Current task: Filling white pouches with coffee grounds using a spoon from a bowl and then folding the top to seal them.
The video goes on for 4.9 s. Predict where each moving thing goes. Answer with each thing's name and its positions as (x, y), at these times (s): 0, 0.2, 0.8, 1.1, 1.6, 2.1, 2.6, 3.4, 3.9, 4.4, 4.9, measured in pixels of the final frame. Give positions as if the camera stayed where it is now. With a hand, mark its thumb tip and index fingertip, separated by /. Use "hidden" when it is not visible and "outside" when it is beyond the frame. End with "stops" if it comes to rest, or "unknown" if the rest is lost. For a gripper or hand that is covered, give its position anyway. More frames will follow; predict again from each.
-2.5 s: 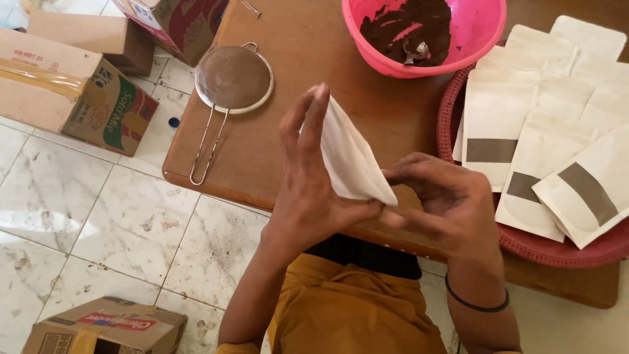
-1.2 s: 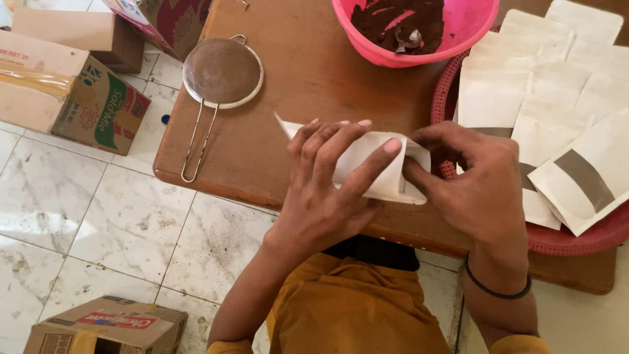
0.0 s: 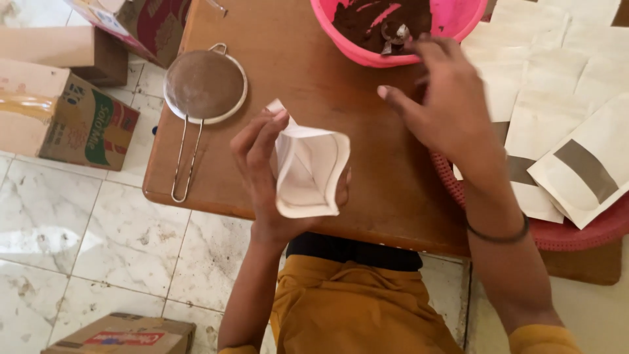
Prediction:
white paper pouch: (309, 169) (285, 168) (255, 182) (262, 177) (272, 182) (278, 182) (275, 181) (294, 181) (321, 171) (307, 159) (281, 160)
pink plastic bowl: (398, 14) (397, 7) (353, 132) (359, 132) (345, 115) (355, 112) (356, 111) (366, 116) (373, 113) (363, 96) (349, 85)
metal spoon: (395, 40) (395, 40) (395, 40) (395, 40) (377, 143) (385, 115) (381, 115) (408, 133) (390, 168) (397, 131) (404, 117)
left hand: (346, 169)/(276, 119) (337, 180)/(262, 114) (283, 194)/(273, 142) (293, 196)/(285, 145) (295, 218)/(279, 158) (294, 216)/(296, 155) (294, 217)/(292, 155) (315, 217)/(312, 149) (343, 207)/(335, 135) (322, 206)/(316, 121) (296, 203)/(286, 125)
right hand: (384, 90)/(410, 42) (375, 90)/(394, 42) (387, 212)/(407, 180) (356, 250)/(347, 197) (399, 176)/(400, 161) (408, 139)/(407, 133) (401, 145)/(401, 139) (429, 148)/(433, 147) (407, 166)/(406, 161) (426, 124)/(422, 122) (441, 106)/(440, 103)

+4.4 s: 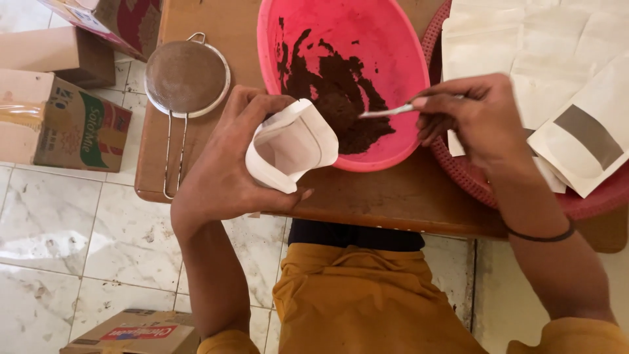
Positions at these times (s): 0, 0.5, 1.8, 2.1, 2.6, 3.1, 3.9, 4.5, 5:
white paper pouch: (290, 148) (267, 151) (294, 94) (296, 95) (296, 99) (269, 111) (268, 127) (281, 150) (287, 158)
pink plastic bowl: (344, 77) (329, 66) (329, 66) (329, 66) (329, 66) (329, 66) (339, 68) (342, 71) (346, 75)
metal spoon: (388, 112) (393, 97) (433, 59) (428, 61) (360, 91) (315, 128) (389, 51) (365, 73) (385, 54)
left hand: (309, 195)/(296, 107) (285, 194)/(268, 114) (321, 132)/(290, 48) (333, 129)/(293, 48) (333, 133)/(266, 57) (315, 140)/(228, 74) (296, 158)/(278, 89) (287, 182)/(300, 109) (291, 186)/(306, 118)
right hand: (416, 102)/(411, 100) (429, 82)/(428, 78) (485, 21)/(476, 24) (473, 27)/(465, 29) (381, 88)/(385, 71) (362, 144)/(347, 136) (406, 67)/(404, 64) (378, 102)/(377, 93) (405, 72)/(406, 68)

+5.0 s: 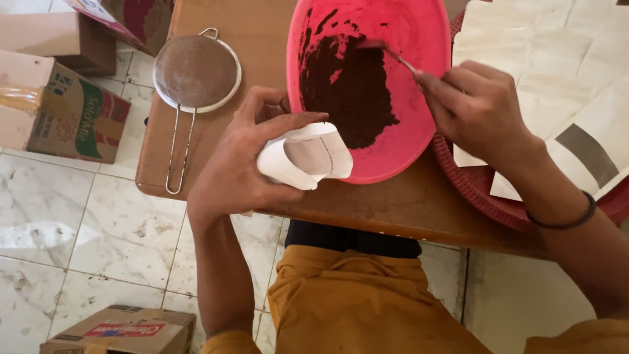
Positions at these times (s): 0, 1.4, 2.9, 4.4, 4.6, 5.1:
white paper pouch: (302, 157) (303, 136) (305, 115) (311, 133) (312, 137) (330, 128)
pink plastic bowl: (369, 79) (367, 67) (365, 53) (367, 52) stops
metal spoon: (401, 61) (401, 85) (350, 121) (393, 52) (407, 34) (408, 95)
left hand: (303, 185)/(324, 118) (311, 178)/(306, 99) (331, 151)/(288, 74) (319, 165)/(322, 88) (319, 170)/(327, 95) (345, 164)/(342, 83)
right hand: (420, 80)/(421, 77) (431, 74)/(430, 72) (368, 136)/(363, 117) (405, 74)/(401, 58) (417, 61)/(413, 45) (425, 105)/(419, 95)

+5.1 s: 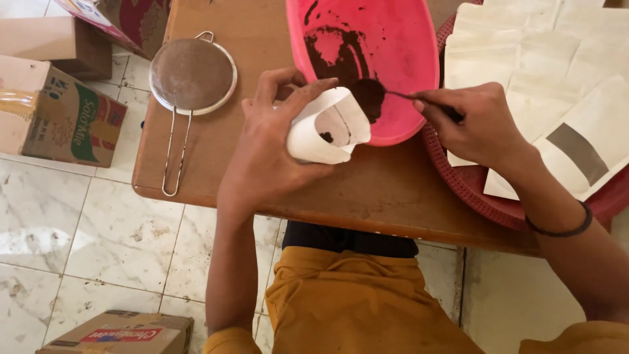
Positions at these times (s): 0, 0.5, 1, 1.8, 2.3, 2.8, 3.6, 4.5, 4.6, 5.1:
white paper pouch: (324, 128) (323, 148) (308, 140) (306, 127) (291, 127) (241, 125) (254, 120) (201, 148) (202, 150) (263, 160)
pink plastic bowl: (364, 51) (370, 55) (344, 44) (334, 34) (334, 34) (334, 34) (339, 38) (355, 59) (350, 72) (366, 63)
metal spoon: (401, 95) (377, 106) (378, 78) (413, 84) (330, 132) (356, 59) (393, 29) (414, 86) (414, 94) (412, 100)
left hand: (340, 164)/(335, 84) (330, 183)/(339, 105) (314, 181)/(312, 105) (323, 168)/(285, 89) (324, 165)/(267, 86) (293, 145)/(214, 84) (274, 103)/(271, 72) (219, 156)/(191, 97) (222, 160)/(190, 97) (300, 205)/(264, 100)
right hand: (418, 105)/(412, 96) (393, 97)/(385, 103) (403, 64)/(396, 72) (445, 54)/(449, 55) (355, 153)/(344, 139) (420, 95)/(403, 103) (386, 14)/outside (415, 77)/(421, 65) (418, 78)/(424, 71) (420, 89)/(426, 80)

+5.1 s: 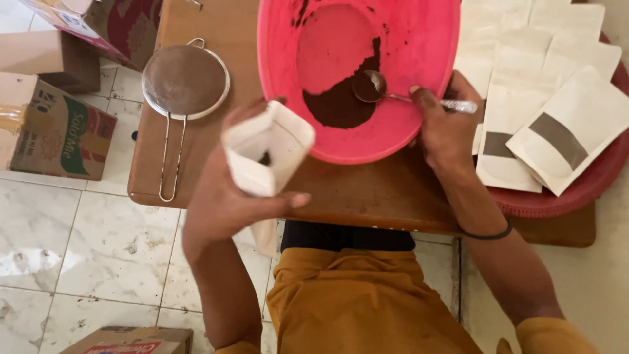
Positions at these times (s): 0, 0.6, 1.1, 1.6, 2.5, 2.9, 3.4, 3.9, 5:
white paper pouch: (265, 157) (279, 150) (277, 151) (281, 148) (308, 134) (290, 139) (293, 137) (296, 144) (258, 141)
pink plastic bowl: (358, 64) (322, 75) (327, 76) (335, 76) (351, 73) (329, 68) (329, 62) (335, 61) (320, 71)
metal spoon: (403, 97) (375, 110) (374, 97) (381, 75) (360, 108) (358, 85) (393, 62) (386, 92) (363, 92)
left hand: (303, 198)/(264, 100) (304, 184)/(288, 102) (300, 184)/(292, 101) (306, 184)/(299, 99) (335, 173)/(325, 98) (305, 170)/(290, 101) (303, 170)/(291, 97) (311, 177)/(298, 98) (283, 170)/(269, 99)
right hand: (410, 86)/(415, 78) (367, 108)/(413, 81) (387, 88)/(385, 87) (394, 80)/(393, 75) (371, 102)/(365, 106) (385, 68)/(377, 69) (433, 24)/(437, 33) (413, 52)/(423, 42) (411, 133)/(404, 126)

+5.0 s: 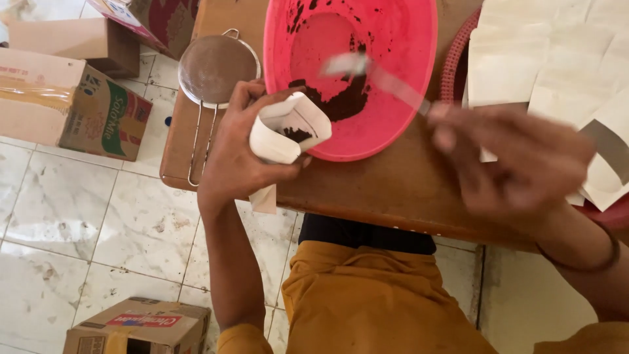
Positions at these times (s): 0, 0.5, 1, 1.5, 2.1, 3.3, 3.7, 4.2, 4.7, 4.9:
white paper pouch: (285, 133) (290, 130) (306, 121) (319, 106) (307, 116) (309, 121) (305, 118) (298, 116) (296, 117) (292, 117)
pink plastic bowl: (351, 64) (351, 65) (358, 68) (365, 61) (362, 60) (370, 47) (372, 51) (369, 55) (378, 79) (378, 79)
metal spoon: (395, 87) (383, 71) (386, 81) (379, 110) (372, 79) (405, 91) (389, 99) (378, 112) (396, 38) (383, 49)
left hand: (307, 163)/(298, 91) (308, 160)/(306, 86) (328, 151)/(318, 85) (341, 132)/(327, 84) (328, 155)/(319, 85) (331, 153)/(318, 79) (328, 156)/(314, 76) (320, 153)/(311, 70) (316, 154)/(315, 95) (312, 152)/(310, 92)
right hand: (444, 131)/(437, 123) (395, 93)/(392, 85) (402, 101)/(401, 93) (391, 111)/(385, 110) (391, 72)/(383, 74) (440, 69)/(439, 80) (421, 104)/(411, 97) (420, 144)/(411, 136) (407, 67)/(400, 50) (396, 72)/(386, 61)

